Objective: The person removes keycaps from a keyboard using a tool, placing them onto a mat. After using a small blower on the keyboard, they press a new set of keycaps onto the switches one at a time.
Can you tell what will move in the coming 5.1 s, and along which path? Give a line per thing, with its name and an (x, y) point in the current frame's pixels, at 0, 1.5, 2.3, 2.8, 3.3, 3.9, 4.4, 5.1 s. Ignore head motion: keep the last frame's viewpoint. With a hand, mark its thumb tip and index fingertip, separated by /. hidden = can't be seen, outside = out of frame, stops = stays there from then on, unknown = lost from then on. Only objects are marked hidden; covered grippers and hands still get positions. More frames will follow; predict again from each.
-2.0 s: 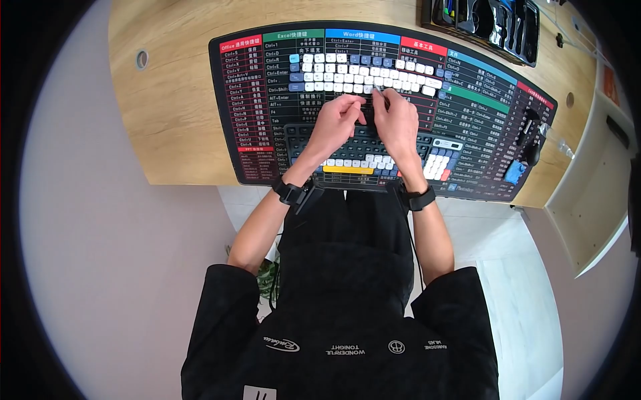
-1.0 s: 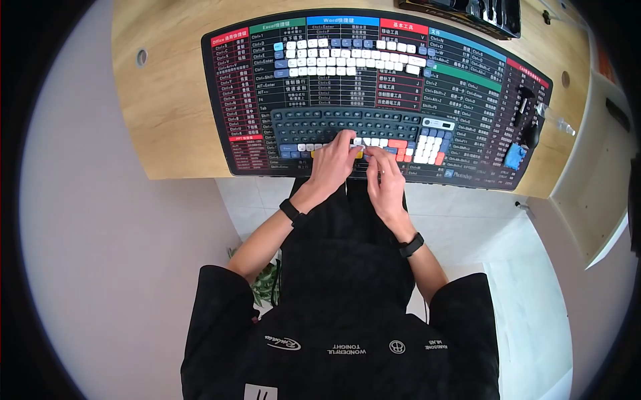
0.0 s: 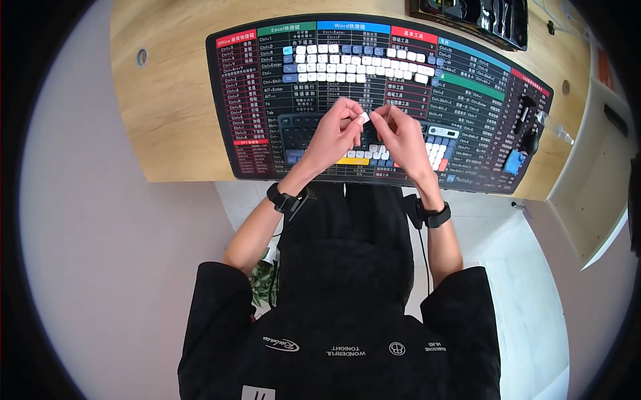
metal pry tool: (389, 110) (389, 81) (394, 86) (400, 152) (397, 164) (406, 146) (398, 113) (395, 83)
white keycap: (364, 118) (370, 80) stops
white keycap: (374, 148) (374, 148) (374, 148) (374, 148) (374, 148) (368, 146) (375, 116) (381, 83)
left hand: (361, 121)/(360, 115) (336, 102)/(355, 62) (344, 102)/(349, 78) (373, 158)/(367, 144) (373, 154)/(369, 143) (368, 147)/(361, 142) (374, 119)/(376, 112) (360, 128)/(362, 130)
right hand: (375, 116)/(377, 121) (373, 81)/(375, 95) (382, 82)/(381, 98) (405, 148)/(392, 146) (397, 159)/(388, 153) (426, 138)/(407, 144) (384, 115)/(386, 127) (383, 82)/(388, 93)

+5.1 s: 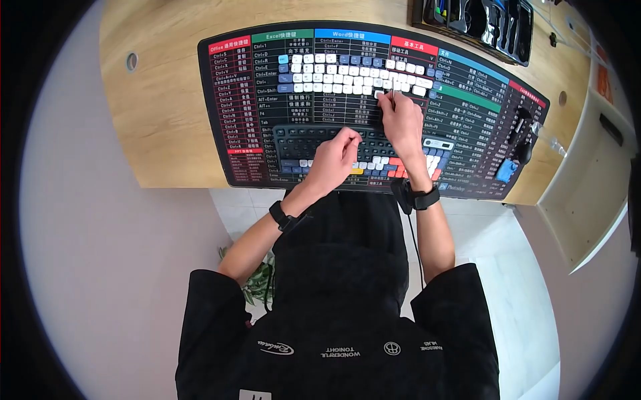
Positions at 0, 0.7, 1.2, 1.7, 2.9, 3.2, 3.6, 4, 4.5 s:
metal pry tool: (393, 95) (392, 95) (411, 169) (400, 181) (406, 117) (407, 97) (406, 93) (410, 93) (413, 174)
white keycap: (377, 160) (377, 160) (377, 160) (377, 160) (385, 123) (392, 100) (389, 96) (383, 93) (383, 93)
left hand: (356, 140)/(358, 142) (356, 143)/(357, 143) (375, 171)/(369, 154) (378, 166)/(374, 155) (383, 123)/(389, 117) (370, 120)/(375, 118) (368, 133)/(373, 132) (365, 133)/(370, 134) (383, 168)/(380, 155)
right hand: (381, 94)/(385, 104) (380, 92)/(383, 104) (412, 163)/(398, 163) (398, 177)/(393, 169) (388, 121)/(390, 129) (393, 101)/(394, 109) (391, 97)/(394, 106) (395, 96)/(396, 108) (414, 168)/(403, 166)

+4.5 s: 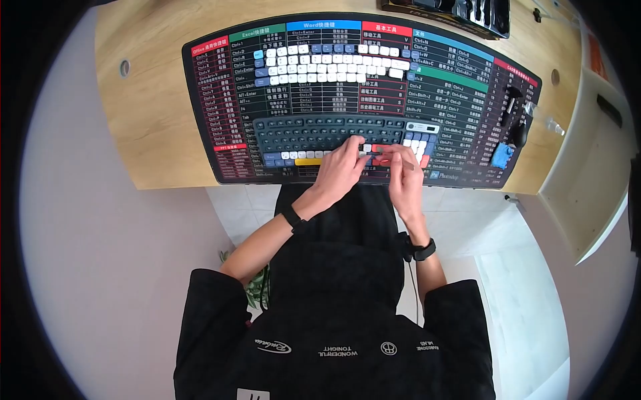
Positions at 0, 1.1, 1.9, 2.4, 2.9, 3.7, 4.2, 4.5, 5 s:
metal pry tool: (395, 159) (407, 147) (390, 92) (397, 83) (392, 80) (422, 155) (407, 170) (399, 174) (414, 159)
white keycap: (368, 148) (365, 144) (367, 96) (376, 83) (372, 79) stops
left hand: (366, 156)/(362, 142) (362, 147)/(358, 141) (364, 95)/(366, 91) (365, 108)/(370, 92) (364, 108)/(371, 85) (374, 157)/(369, 140) (380, 158)/(378, 145) stops
right hand: (396, 152)/(385, 151) (405, 137)/(392, 140) (370, 96)/(371, 104) (380, 84)/(382, 93) (377, 81)/(379, 90) (421, 143)/(405, 144) (407, 166)/(402, 157) (397, 168)/(395, 157) (421, 154)/(401, 152)

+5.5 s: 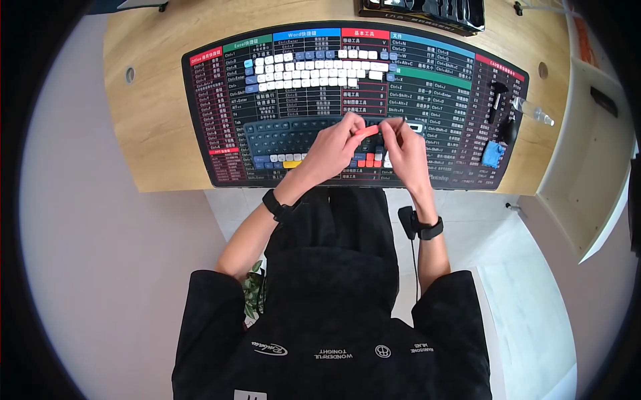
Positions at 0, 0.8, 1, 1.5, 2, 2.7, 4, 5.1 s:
metal pry tool: (400, 127) (391, 85) (391, 86) (390, 86) (393, 85) (397, 83) (400, 170) (405, 108)
wide coral Enter keycap: (368, 131) (371, 87) stops
small blue keycap: (380, 150) (380, 150) (380, 150) (380, 150) (380, 150) (380, 150) (380, 150) (386, 114)
left hand: (361, 134)/(360, 129) (362, 113)/(365, 90) (362, 113)/(368, 87) (353, 117)/(364, 83) (352, 119)/(366, 82) (351, 121)/(365, 82) (379, 155)/(376, 145) (385, 118)/(382, 114)
right hand: (387, 126)/(385, 128) (379, 85)/(381, 93) (378, 86)/(381, 94) (376, 84)/(381, 94) (378, 83)/(383, 94) (387, 83)/(387, 98) (400, 166)/(393, 157) (392, 116)/(398, 120)

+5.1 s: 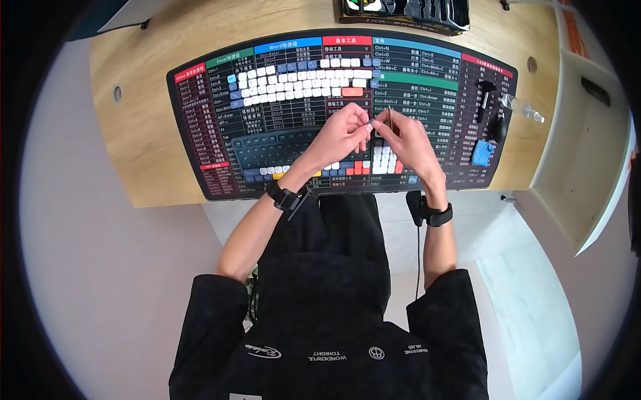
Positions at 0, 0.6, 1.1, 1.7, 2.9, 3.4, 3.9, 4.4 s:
metal pry tool: (390, 116) (393, 88) (391, 88) (391, 88) (395, 83) stops
small blue keycap: (371, 123) (374, 95) stops
left hand: (370, 127)/(367, 123) (362, 124)/(359, 92) (360, 127)/(355, 93) (360, 129)/(354, 94) (344, 134)/(332, 101) (343, 132)/(335, 100) (350, 132)/(351, 98) (358, 125)/(363, 88)
right hand: (377, 124)/(384, 128) (378, 95)/(381, 102) (378, 94)/(383, 103) (378, 94)/(384, 102) (376, 85)/(388, 101) stops

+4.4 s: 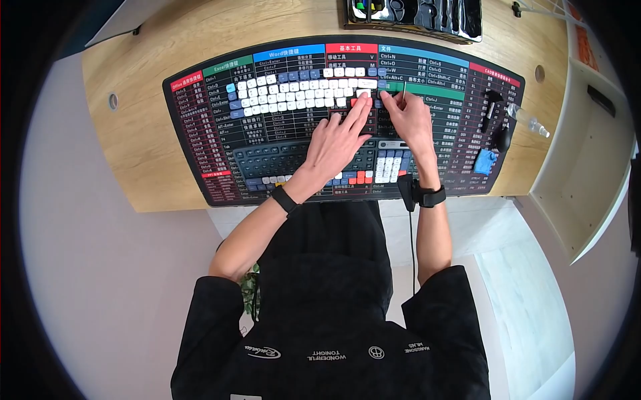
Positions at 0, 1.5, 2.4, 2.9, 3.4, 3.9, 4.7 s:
metal pry tool: (404, 94) (282, 194) (269, 208) (281, 189) (275, 147) (260, 118) hidden
wide blue Shift keycap: (254, 182) (254, 182) (255, 182) (254, 186) (235, 131) (244, 124) (242, 122)
left hand: (362, 136)/(368, 100) (255, 190)/(246, 179) (256, 188)/(248, 179) (252, 192)/(245, 187) (227, 138)/(228, 130) (239, 127)/(230, 127) (238, 125)/(231, 131)
right hand: (383, 94)/(394, 111) (283, 192)/(274, 184) (266, 202)/(261, 192) (286, 189)/(276, 182) (269, 146)/(265, 152) (250, 127)/(263, 130) (244, 122)/(255, 124)

